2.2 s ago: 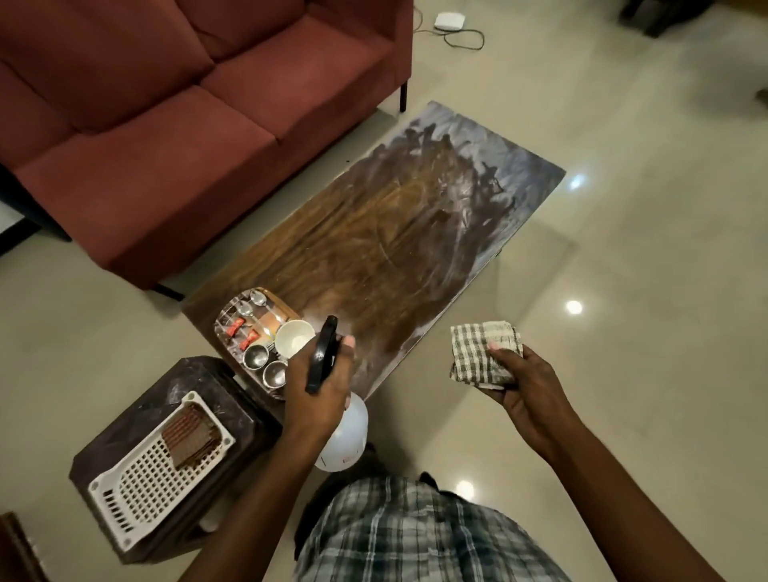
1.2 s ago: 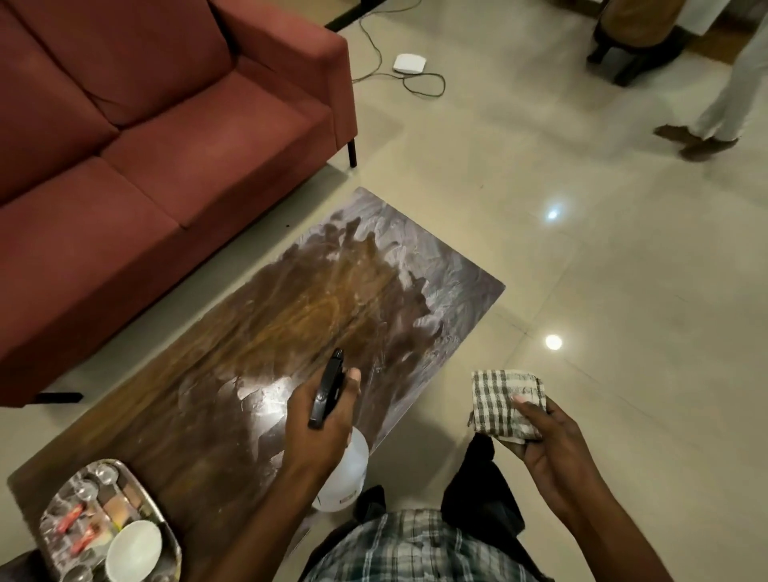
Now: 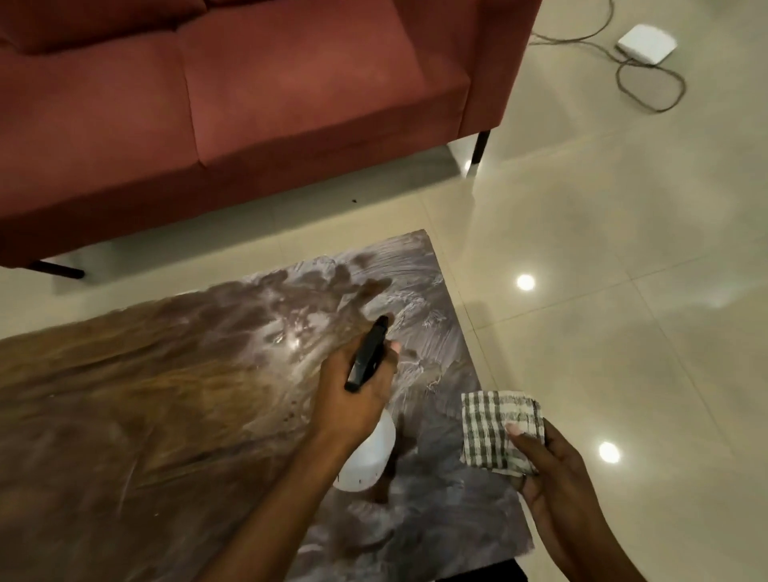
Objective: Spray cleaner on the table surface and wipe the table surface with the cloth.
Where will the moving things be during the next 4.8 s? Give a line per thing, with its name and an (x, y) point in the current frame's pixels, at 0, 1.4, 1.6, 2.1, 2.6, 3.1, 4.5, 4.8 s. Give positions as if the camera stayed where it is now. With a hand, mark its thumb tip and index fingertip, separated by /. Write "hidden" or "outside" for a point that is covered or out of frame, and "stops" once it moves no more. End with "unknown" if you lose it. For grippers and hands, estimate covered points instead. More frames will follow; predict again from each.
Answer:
white spray bottle with black nozzle: (370, 451) (381, 406) (381, 412) (403, 446) (412, 469) (419, 494) outside outside
checkered cloth: (500, 430) (408, 233) (385, 273) (404, 293) (420, 332) (433, 326) (462, 378) (438, 449)
left hand: (395, 340)/(396, 362) (396, 333)/(395, 353) (396, 334)/(394, 359) (421, 368)/(411, 394) (428, 384)/(415, 413) (435, 407)/(420, 436) (459, 514)/(438, 544) (461, 544)/(445, 564)
right hand: (512, 435)/(503, 408) (421, 246)/(404, 231) (406, 298)/(375, 284) (433, 309)/(406, 305) (443, 347)/(413, 344) (459, 358)/(427, 349) (482, 392)/(451, 379) (464, 478)/(422, 468)

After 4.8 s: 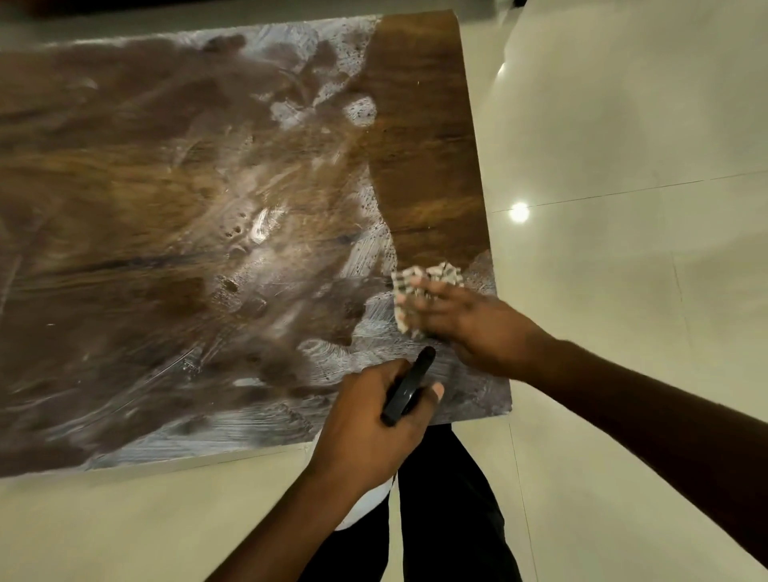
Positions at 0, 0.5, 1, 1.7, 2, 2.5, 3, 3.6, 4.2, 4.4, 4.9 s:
white spray bottle with black nozzle: (368, 499) (380, 548) (387, 571) (332, 579) (302, 574) (279, 544) (269, 514) (265, 474) (279, 398) (275, 381) (281, 322)
checkered cloth: (422, 292) (450, 290) (457, 338) (388, 394) (447, 326) (379, 379) (334, 371) (295, 316) (316, 244) (344, 262) (306, 209)
left hand: (440, 382)/(414, 404) (447, 421)/(420, 456) (438, 435)/(413, 473) (375, 434)/(371, 461) (352, 432)/(336, 460) (324, 409)/(315, 421) (313, 379)/(296, 408) (309, 345)/(304, 366) (317, 276)/(300, 310) (311, 257)/(301, 291) (310, 209)/(302, 251)
right hand: (449, 328)/(399, 310) (478, 343)/(433, 324) (463, 383)/(429, 354) (392, 455)/(355, 423) (466, 365)/(434, 332) (420, 399)/(371, 384) (344, 437)/(306, 421) (306, 369)/(278, 348) (332, 288)/(299, 260) (380, 297)/(339, 289) (338, 248)/(302, 239)

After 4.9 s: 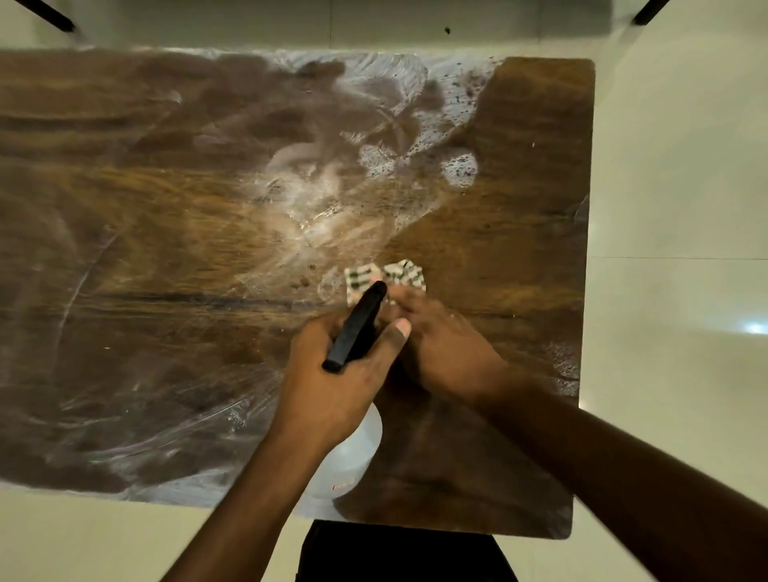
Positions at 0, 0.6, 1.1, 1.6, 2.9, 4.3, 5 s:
white spray bottle with black nozzle: (350, 450) (359, 370) (331, 324) (307, 299) (219, 329) (159, 516) outside
checkered cloth: (383, 278) (389, 220) (470, 103) (518, 40) (327, 63) (321, 295) (375, 337)
left hand: (402, 319)/(380, 350) (395, 240)/(383, 268) (379, 196)/(363, 229) (360, 180)/(336, 217) (276, 214)/(251, 250) (243, 392)/(208, 419) (211, 524)/(189, 534)
right hand: (411, 330)/(373, 311) (402, 288)/(369, 260) (464, 151)/(447, 108) (514, 100)/(494, 55) (340, 112)/(308, 64) (357, 344)/(309, 311) (387, 397)/(362, 344)

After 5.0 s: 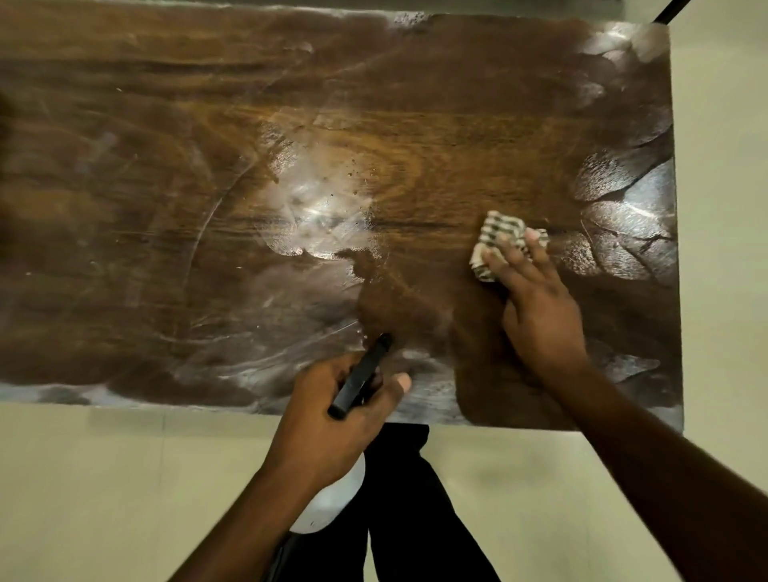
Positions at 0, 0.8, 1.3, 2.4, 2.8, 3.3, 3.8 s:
white spray bottle with black nozzle: (334, 494) outside outside (209, 522) (219, 444) (209, 405) (164, 352)
checkered cloth: (504, 244) (462, 369) (501, 421) (327, 342) (323, 297) (418, 171) (339, 172)
left hand: (404, 378)/(367, 402) (365, 475)/(342, 491) (339, 521)/(311, 542) (279, 391)/(258, 419) (273, 324)/(263, 339) (273, 296)/(259, 317) (238, 248)/(215, 277)
right hand: (515, 299)/(490, 251) (433, 428)/(430, 373) (496, 483)/(490, 425) (364, 382)/(330, 348) (312, 371)/(290, 335) (433, 218)/(415, 176) (389, 199)/(355, 170)

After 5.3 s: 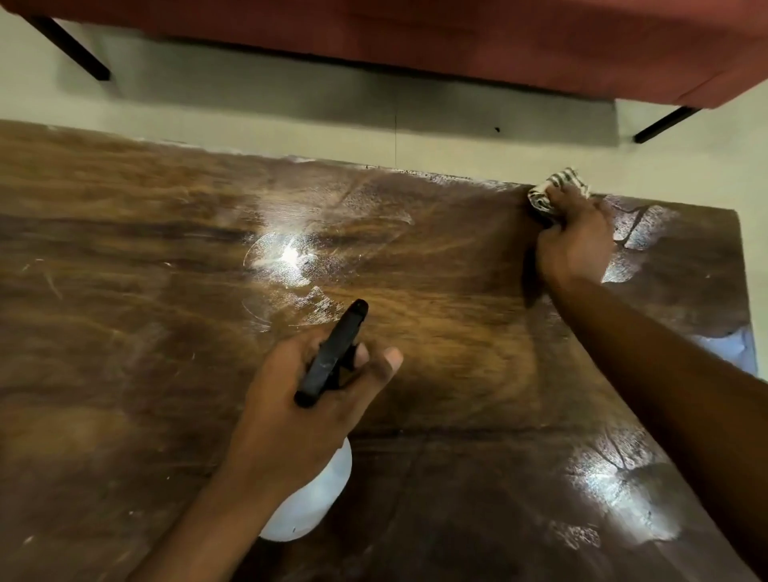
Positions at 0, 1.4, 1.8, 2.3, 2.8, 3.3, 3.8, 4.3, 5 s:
white spray bottle with black nozzle: (312, 494) (224, 550) outside outside outside outside outside outside outside
checkered cloth: (558, 191) (291, 247) (397, 167) (387, 286) (316, 500) outside outside outside outside
left hand: (390, 356)/(358, 381) (294, 385)/(256, 429) (282, 430)/(261, 449) (279, 504)/(234, 545) outside outside outside outside outside
right hand: (563, 237)/(553, 192) (312, 296)/(270, 261) (410, 217)/(391, 168) (418, 337)/(386, 296) (366, 544)/(321, 527) outside outside outside outside/(290, 580)

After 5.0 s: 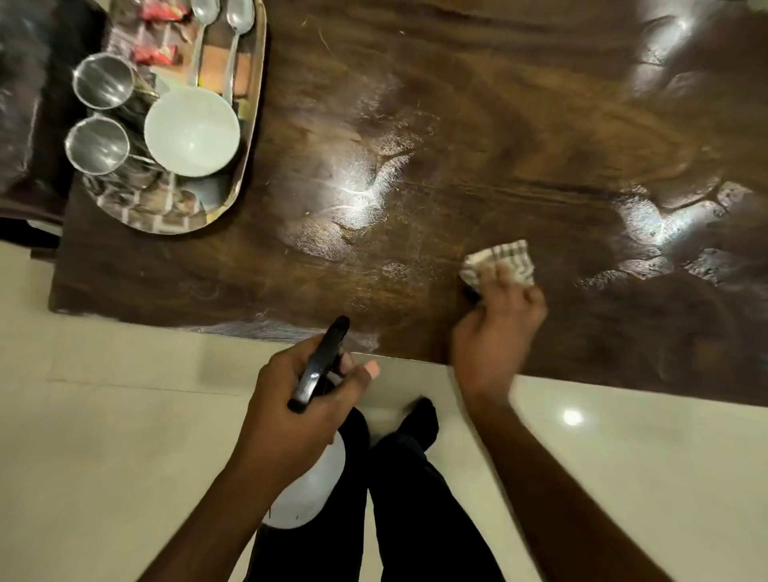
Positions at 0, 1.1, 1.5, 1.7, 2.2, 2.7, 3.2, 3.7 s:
white spray bottle with black nozzle: (307, 485) (206, 410) (232, 387) (231, 353) (279, 269) (300, 215) (339, 149) (355, 91)
checkered cloth: (497, 265) (397, 228) (277, 235) (291, 219) (320, 146) outside outside (391, 13)
left hand: (370, 363)/(348, 376) (292, 302)/(257, 324) (303, 276)/(287, 286) (300, 245)/(279, 264) (337, 180)/(322, 188) (352, 123)/(330, 156) (379, 80)/(364, 101) (395, 19)/(378, 43)
right hand: (489, 316)/(489, 270) (430, 268)/(405, 231) (288, 289)/(280, 270) (332, 240)/(310, 221) (327, 193)/(308, 178) (439, 26)/outside (459, 14)/outside (419, 53)/(388, 33)

